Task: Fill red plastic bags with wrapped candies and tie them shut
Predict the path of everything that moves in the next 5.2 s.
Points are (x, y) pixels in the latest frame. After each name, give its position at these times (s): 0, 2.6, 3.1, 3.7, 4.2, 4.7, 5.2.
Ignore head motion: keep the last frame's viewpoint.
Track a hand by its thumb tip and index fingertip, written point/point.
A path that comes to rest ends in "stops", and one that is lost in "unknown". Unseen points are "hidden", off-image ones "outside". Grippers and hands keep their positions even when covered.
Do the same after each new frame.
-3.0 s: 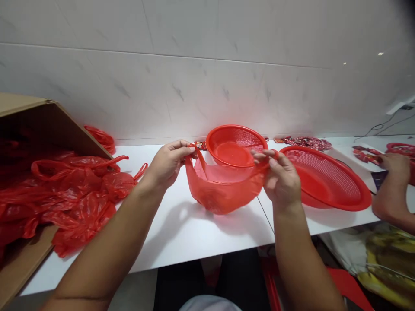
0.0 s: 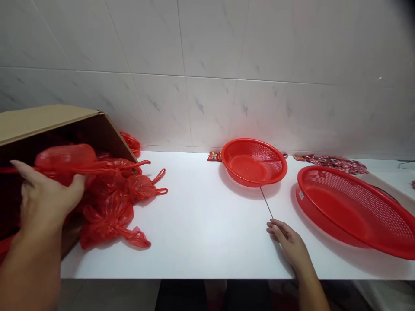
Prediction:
red plastic bag: (66, 162) hidden (112, 178) stops
red plastic bag: hidden hidden (192, 166) (205, 182) (213, 185) (218, 230) (222, 208)
red plastic bag: hidden hidden (191, 163) (205, 174) (206, 175) (206, 198) (206, 198)

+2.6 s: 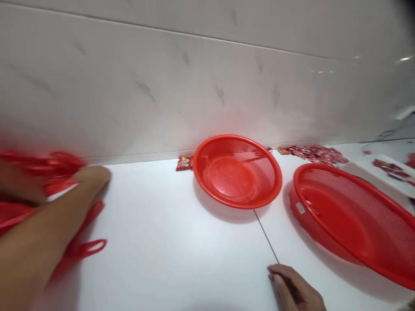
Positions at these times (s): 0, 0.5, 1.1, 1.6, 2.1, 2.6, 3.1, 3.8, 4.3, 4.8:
large red plastic colander: (357, 223) (357, 223) (357, 223) (357, 223) (357, 223) (357, 223) (357, 223) (357, 223) (389, 245) outside
red plastic bag: hidden (150, 193) (169, 227) (183, 227) outside outside outside (270, 292) outside outside
red plastic bag: hidden (147, 189) (167, 213) (169, 214) (159, 303) (159, 303) (180, 231) (107, 252) stops
handful of wrapped candies: hidden hidden hidden hidden hidden hidden hidden (344, 228) (321, 221) (315, 250)

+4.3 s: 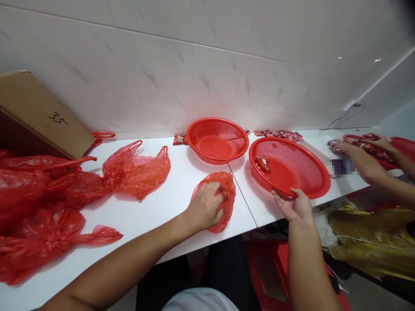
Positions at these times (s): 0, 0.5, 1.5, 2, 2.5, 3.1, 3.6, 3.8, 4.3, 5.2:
large red plastic colander: (289, 168) (265, 139) (229, 142) (241, 104) (229, 138) (243, 126) (271, 113) (284, 107) (310, 163) (289, 168)
red plastic bag: (217, 199) (240, 219) (243, 223) (234, 203) (216, 214) (217, 193) (215, 195) (216, 191) (230, 196) (231, 198)
handful of wrapped candies: (263, 164) (232, 145) (206, 154) (213, 126) (214, 159) (218, 159) (213, 189) (213, 189) (216, 191) (222, 195)
left hand: (223, 206)/(223, 203) (248, 221)/(259, 200) (248, 209)/(251, 205) (217, 209)/(220, 208) (195, 195)/(194, 185) (193, 189)/(186, 185) (199, 195)/(194, 189) (197, 202)/(196, 194) (202, 199)/(196, 182) (199, 179)/(196, 173)
right hand: (289, 189)/(283, 185) (286, 182)/(276, 182) (265, 177)/(263, 184) (269, 156)/(267, 161) (254, 180)/(262, 186) (249, 182)/(253, 184) unknown

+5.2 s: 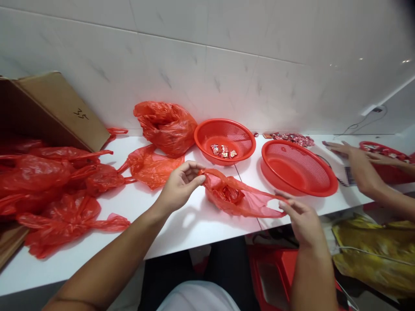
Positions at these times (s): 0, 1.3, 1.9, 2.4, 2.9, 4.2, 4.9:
red plastic bag: (237, 197) (221, 216) (218, 204) (196, 215) outside outside outside
red plastic bag: (154, 168) (154, 168) (154, 168) (154, 168) (154, 171) (229, 175) (219, 200)
left hand: (208, 176)/(204, 170) (218, 200)/(229, 192) (196, 186)/(198, 191) (208, 223)/(204, 191) (18, 167)/outside (217, 181)/(213, 188) (204, 188)/(196, 177)
right hand: (279, 203)/(280, 209) (228, 203)/(218, 203) (250, 200)/(246, 210) (202, 203)/(205, 216) (161, 191)/(164, 176) (258, 189)/(257, 179) (230, 194)/(234, 196)

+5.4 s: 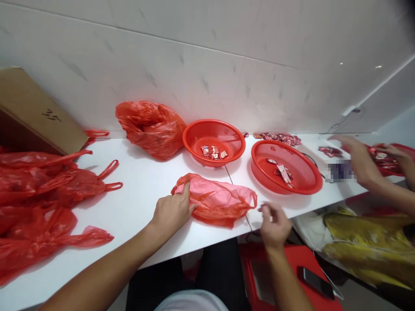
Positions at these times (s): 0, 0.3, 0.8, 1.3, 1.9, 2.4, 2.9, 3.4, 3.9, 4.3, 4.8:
large red plastic colander: (286, 168) (286, 168) (272, 135) (242, 123) (229, 126) (230, 127) (240, 124) (312, 160) (300, 180) (295, 179) (295, 179)
red plastic bag: (216, 200) (223, 207) (223, 211) (220, 212) (205, 208) (205, 203) (203, 202) (198, 205) (195, 202) (194, 204) (188, 200)
handful of wrapped candies: (282, 173) (284, 172) (271, 146) (232, 150) (210, 166) (210, 167) (180, 201) (180, 201) (180, 201) (180, 201) hidden
left hand: (193, 203)/(187, 182) (197, 204)/(193, 183) (200, 210)/(196, 183) (195, 221)/(193, 189) (184, 206)/(182, 174) (185, 205)/(179, 172) (187, 207)/(181, 174) (180, 207)/(185, 192) (163, 177)/(156, 166) (174, 174)/(170, 160) (158, 159)/(155, 148)
right hand: (266, 206)/(269, 203) (298, 183)/(296, 186) (287, 183)/(277, 180) (246, 168)/(248, 171) (242, 178)/(244, 175) (242, 179)/(242, 174) (243, 178)/(244, 176) (295, 185)/(290, 183) (294, 192)/(289, 191) (235, 181)/(238, 182) (216, 158)/(214, 161)

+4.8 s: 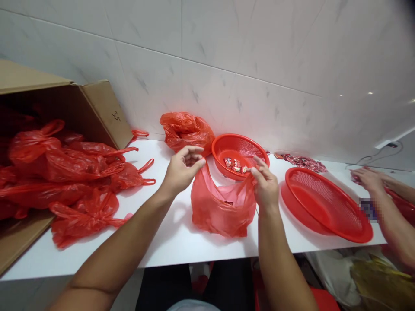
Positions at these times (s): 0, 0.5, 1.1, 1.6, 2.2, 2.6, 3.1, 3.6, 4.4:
red plastic bag: (223, 203) (214, 202) (220, 221) (213, 224) (210, 219) (147, 195) (103, 150) stops
red plastic bag: hidden hidden hidden hidden hidden hidden hidden (180, 114) (209, 181)
left hand: (207, 162)/(204, 152) (230, 171)/(235, 159) (228, 211)/(230, 183) (214, 190)/(214, 195) (215, 227)/(217, 196) (147, 187)/(145, 186) (171, 155)/(169, 149) (185, 112)/(180, 109) (203, 187)/(201, 174)
right hand: (252, 169)/(248, 171) (220, 167)/(220, 181) (225, 201)/(221, 202) (237, 211)/(224, 200) (223, 208)/(216, 218) (218, 178)/(215, 184) (199, 192)/(199, 197) (203, 186)/(203, 193) (218, 180)/(214, 179)

